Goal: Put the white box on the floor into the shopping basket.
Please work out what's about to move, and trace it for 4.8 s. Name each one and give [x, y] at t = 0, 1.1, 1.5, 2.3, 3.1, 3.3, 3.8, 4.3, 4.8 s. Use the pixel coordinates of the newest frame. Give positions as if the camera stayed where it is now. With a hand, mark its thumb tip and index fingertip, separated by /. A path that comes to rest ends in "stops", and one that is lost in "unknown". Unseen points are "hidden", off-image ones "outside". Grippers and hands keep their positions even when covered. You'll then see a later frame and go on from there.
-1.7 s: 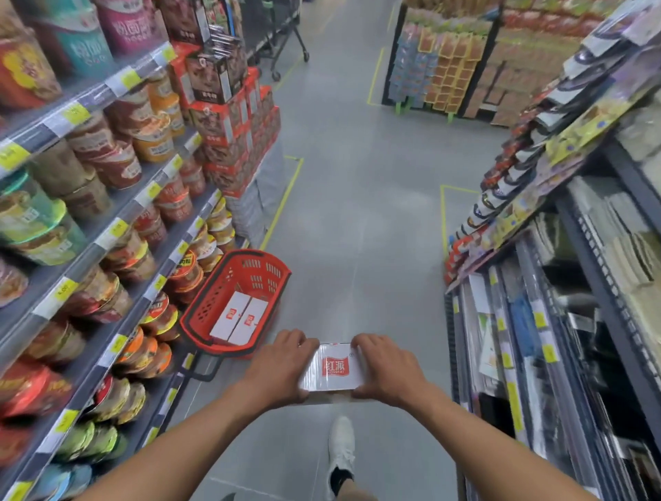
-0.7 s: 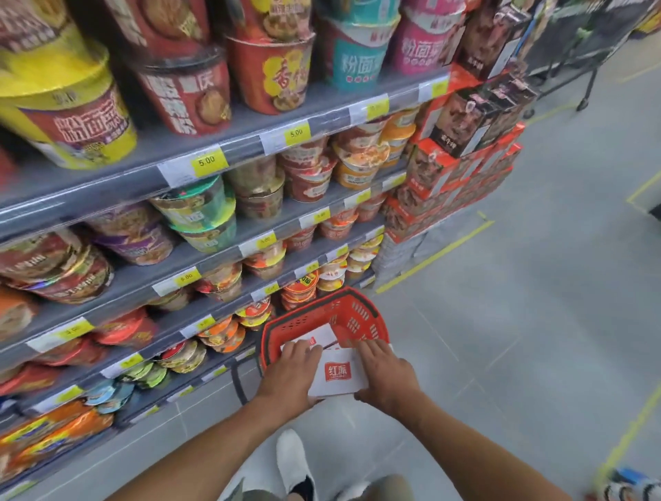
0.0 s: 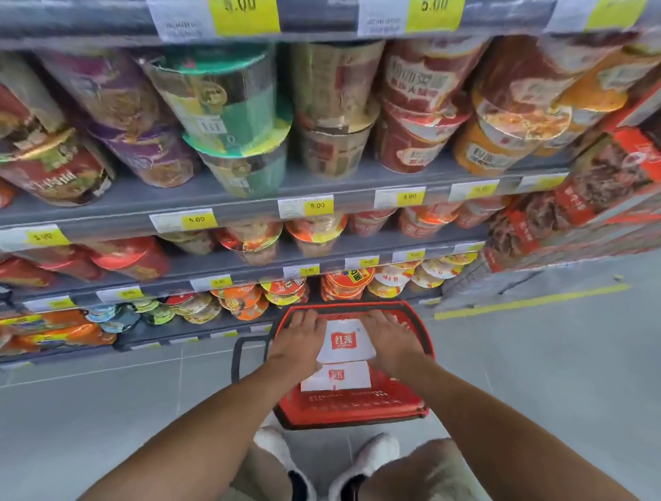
left hand: [320, 360]/[319, 316] [320, 357]/[322, 311] [312, 347]/[307, 271] outside unknown
right hand: [366, 357]/[362, 308] [361, 356]/[363, 307] [352, 342]/[374, 268] outside unknown

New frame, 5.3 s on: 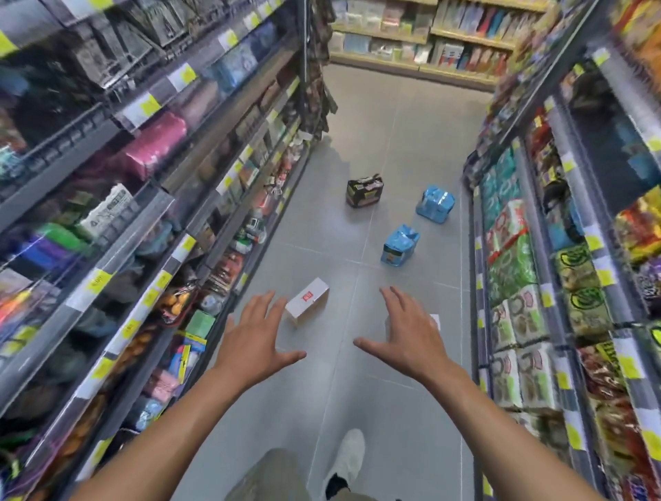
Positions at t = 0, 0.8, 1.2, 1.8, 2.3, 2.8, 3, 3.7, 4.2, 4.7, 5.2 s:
white box with red logo: [308, 301] [308, 301] [308, 301] [307, 300] [304, 290] [292, 219] [291, 193] [378, 164] [452, 204] [486, 345] outside
left hand: [305, 351]/[284, 294] [292, 269]/[270, 242] [304, 294]/[289, 273] [311, 307]/[296, 296] [305, 298]/[292, 284] [293, 228]/[275, 208] [293, 204]/[274, 181] [372, 167]/[371, 148] [443, 189]/[462, 185] [465, 334]/[517, 344] outside
right hand: [355, 336]/[384, 283] [322, 244]/[319, 212] [323, 277]/[311, 255] [316, 304]/[305, 287] [314, 293]/[306, 278] [303, 224]/[289, 202] [302, 197]/[291, 176] [390, 174]/[390, 153] [444, 214]/[473, 204] [461, 350]/[518, 378] outside

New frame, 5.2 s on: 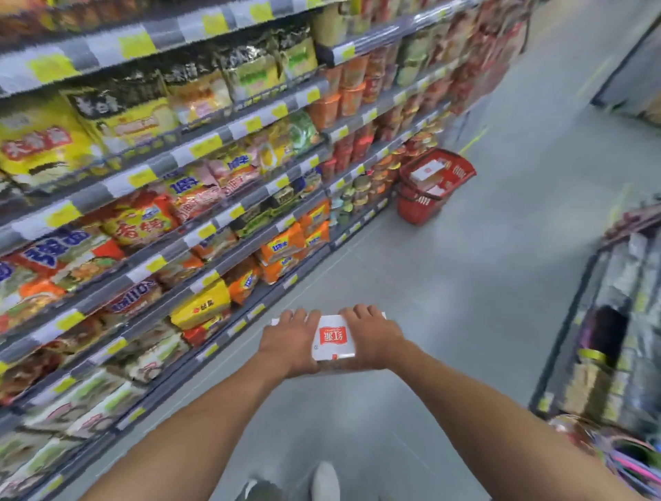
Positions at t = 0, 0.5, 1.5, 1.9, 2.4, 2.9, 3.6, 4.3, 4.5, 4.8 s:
white box with red logo: [332, 338] [402, 285] [516, 209] [528, 181] [550, 151] [532, 132] [484, 126] [457, 163] [448, 173] [447, 173]
left hand: [327, 366]/[316, 314] [390, 299]/[395, 261] [511, 211]/[515, 192] [527, 182]/[528, 166] [544, 152]/[546, 140] [531, 137]/[519, 121] [488, 131]/[470, 120] [456, 169]/[445, 158] [447, 180]/[437, 167] [449, 179]/[436, 166]
right hand: [333, 363]/[342, 311] [402, 302]/[417, 269] [519, 222]/[531, 203] [532, 191]/[542, 175] [554, 163]/[561, 148] [541, 139]/[537, 123] [496, 129]/[487, 113] [467, 162]/[457, 152] [461, 173]/[450, 163] [459, 174]/[449, 166]

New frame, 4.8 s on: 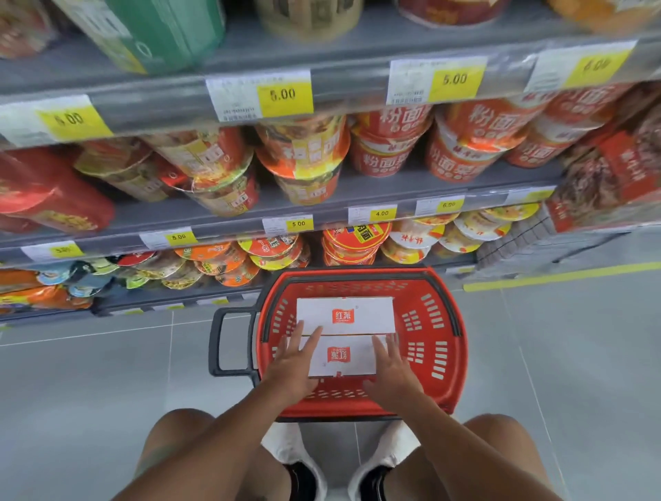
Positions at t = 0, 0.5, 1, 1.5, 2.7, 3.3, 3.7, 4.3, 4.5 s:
left hand: [314, 379]/[320, 322] [272, 364]/[292, 261] unknown
right hand: [365, 382]/[376, 333] [342, 361]/[374, 267] unknown

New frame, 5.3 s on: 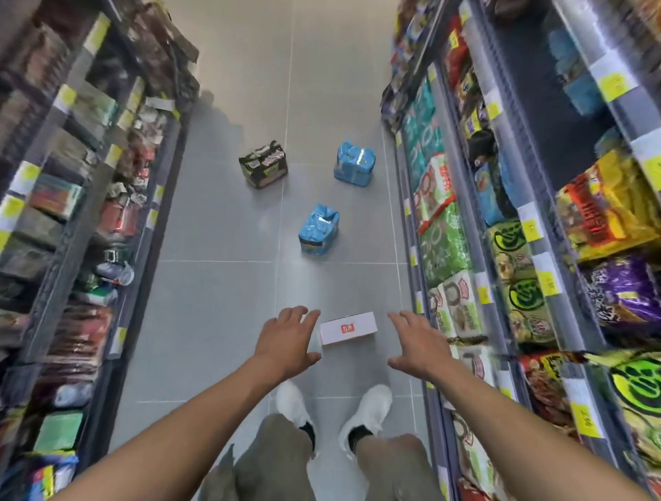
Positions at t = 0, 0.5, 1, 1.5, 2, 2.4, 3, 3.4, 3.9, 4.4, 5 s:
white box with red logo: [347, 329] [347, 329] [347, 328] [348, 310] [393, 296] [449, 298] [486, 363] outside outside outside hidden
left hand: [322, 349]/[317, 304] [340, 344]/[332, 319] [337, 337]/[332, 317] [335, 324]/[328, 290] [386, 314]/[383, 269] [442, 301]/[453, 260] [476, 344]/[529, 337] outside outside outside unknown
right hand: [387, 359]/[391, 309] [370, 339]/[364, 311] [355, 334]/[353, 312] [367, 325]/[361, 287] [423, 320]/[419, 270] [470, 324]/[484, 279] [482, 395]/[537, 388] outside outside outside unknown

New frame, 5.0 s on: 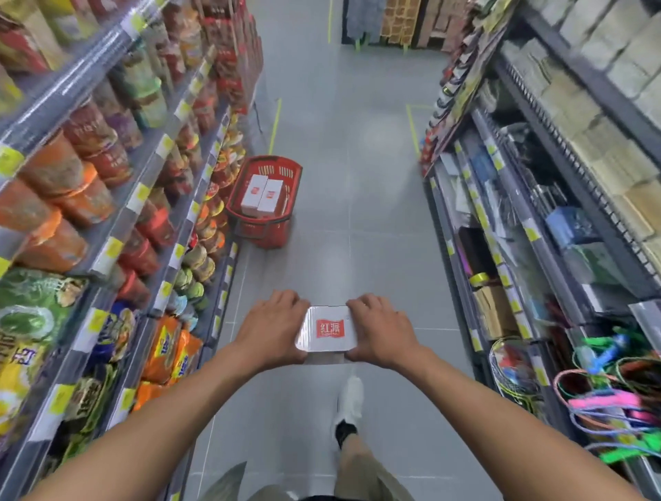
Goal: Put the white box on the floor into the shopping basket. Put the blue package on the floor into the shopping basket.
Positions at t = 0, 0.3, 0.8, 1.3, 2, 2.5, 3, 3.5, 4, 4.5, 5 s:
white box with red logo: [329, 330] [344, 247] [324, 185] [328, 137] [300, 115] [291, 125] [286, 149] [277, 175] stops
left hand: [313, 344]/[309, 303] [332, 257]/[325, 227] [314, 181]/[308, 159] [321, 129]/[315, 115] [296, 107]/[288, 91] [282, 117]/[280, 108] [278, 140]/[270, 130] [268, 164]/[261, 165] [271, 160]/[262, 159] [266, 103]/[248, 100] [256, 52]/[235, 38]
right hand: [346, 343]/[351, 297] [360, 258]/[361, 226] [334, 184]/[336, 163] [337, 134]/[338, 118] [305, 105]/[305, 97] [305, 104]/[307, 113] [299, 135]/[293, 143] [285, 166]/[282, 170] [277, 159]/[279, 165] [269, 99]/[276, 104] [259, 41]/[260, 29]

